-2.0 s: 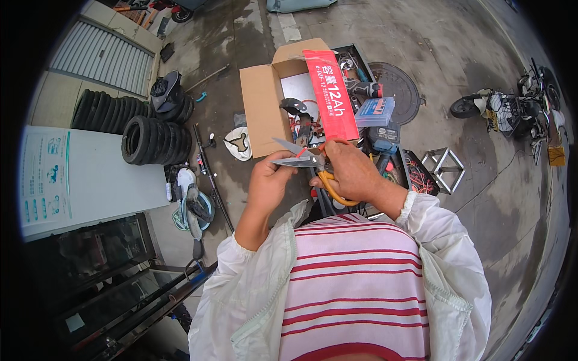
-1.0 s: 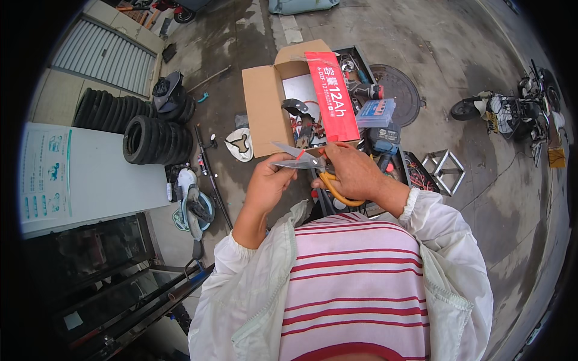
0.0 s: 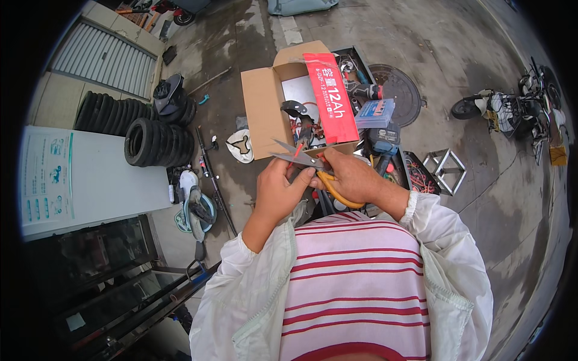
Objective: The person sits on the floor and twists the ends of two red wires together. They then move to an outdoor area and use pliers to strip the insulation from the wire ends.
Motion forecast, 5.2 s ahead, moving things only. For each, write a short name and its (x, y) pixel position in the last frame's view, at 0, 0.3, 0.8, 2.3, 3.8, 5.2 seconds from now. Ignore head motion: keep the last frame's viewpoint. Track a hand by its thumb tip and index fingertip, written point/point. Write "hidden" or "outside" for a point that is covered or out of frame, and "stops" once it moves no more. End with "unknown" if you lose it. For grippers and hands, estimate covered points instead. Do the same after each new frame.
scissors with yellow and red handles: (320, 167) (316, 170) (316, 170) (312, 162) (299, 168) (303, 160)
short red wire: (294, 160) (290, 164) (289, 165) (284, 173) (272, 184) (278, 154)
left hand: (306, 166)/(300, 159) (306, 165)/(300, 164) (307, 163)/(296, 170) (283, 157)/(289, 161) (259, 170)/(268, 174) (276, 160)/(288, 164)
right hand: (311, 186)/(326, 162) (308, 187)/(324, 172) (307, 184)/(322, 178) (305, 180)/(316, 161) (291, 181)/(300, 170) (299, 179)/(310, 152)

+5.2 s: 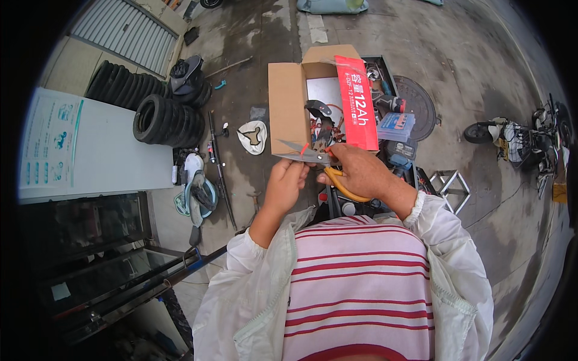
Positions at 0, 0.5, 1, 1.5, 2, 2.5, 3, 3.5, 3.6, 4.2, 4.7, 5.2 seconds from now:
scissors with yellow and red handles: (325, 162) (314, 172) (298, 172) (378, 199) (389, 192) stops
short red wire: (303, 153) (289, 168) (259, 181) (257, 172) (301, 189) (300, 256) (279, 305) (282, 356) (280, 359) outside stops
left hand: (300, 158)/(311, 164) (304, 168)/(297, 175) (260, 182)/(266, 180) (258, 174)/(262, 169) (300, 188)/(302, 186) (292, 240)/(294, 238) (280, 305)/(281, 303) (267, 352)/(268, 348) (265, 355)/(266, 351) outside/(267, 359) outside outside
right hand: (321, 181)/(333, 155) (309, 190)/(324, 177) (290, 184)/(310, 171) (382, 206)/(384, 193) (357, 194)/(366, 193) (302, 241)/(302, 223) (278, 304)/(272, 292) (256, 343)/(256, 343) (255, 350)/(254, 346) outside outside outside

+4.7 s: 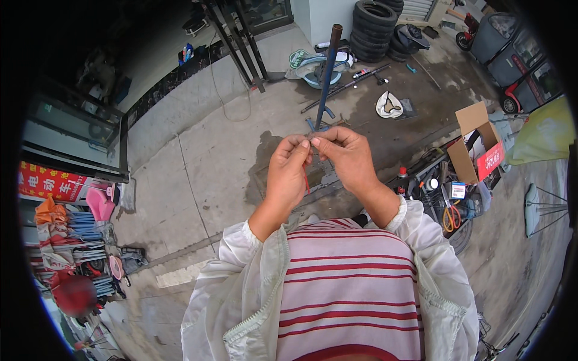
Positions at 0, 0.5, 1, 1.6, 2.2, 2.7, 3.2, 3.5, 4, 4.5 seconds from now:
short red wire: (305, 170) (302, 164) (309, 163) (308, 163) (309, 171) (311, 176) (312, 175) (311, 174) (312, 187) (299, 188)
left hand: (306, 142)/(308, 141) (306, 156)/(308, 156) (310, 159)/(312, 159) (308, 162)/(309, 159) (306, 167)/(308, 167) (313, 177)/(317, 174) (313, 177)/(318, 176) (314, 175)/(315, 179) (312, 184)/(314, 187) (297, 158)/(305, 160)
right hand: (317, 140)/(316, 143) (319, 156)/(321, 151) (320, 158)/(321, 157) (320, 162)/(324, 158) (316, 172)/(316, 165) (328, 175)/(322, 166) (325, 171)/(322, 165) (321, 168)/(321, 163) (350, 133)/(351, 131) (329, 164)/(327, 158)

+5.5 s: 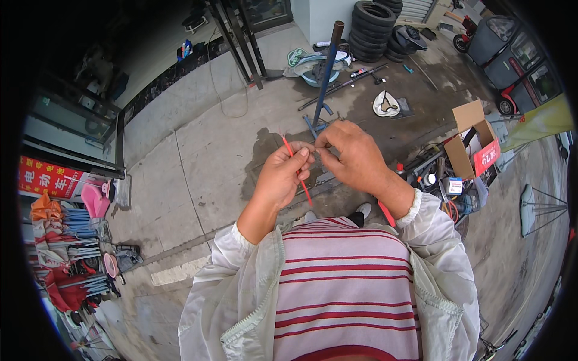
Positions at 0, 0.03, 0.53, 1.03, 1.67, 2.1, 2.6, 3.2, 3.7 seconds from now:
short red wire: (297, 168) (297, 168) (289, 171) (300, 172) (326, 147) (316, 155) (259, 174) (178, 206) (133, 185)
left hand: (307, 148)/(312, 150) (307, 149)/(312, 150) (311, 162)/(312, 162) (321, 169)/(322, 171) (340, 148)/(341, 147) (327, 152)/(329, 154) (273, 169)/(277, 170) (162, 191)/(167, 189) (129, 170)/(131, 172)
right hand: (326, 151)/(326, 146) (326, 150)/(326, 146) (327, 136)/(328, 128) (311, 145)/(310, 145) (341, 132)/(340, 126) (320, 137)/(317, 133) (256, 151)/(254, 148) (172, 181)/(166, 181) (127, 163)/(125, 161)

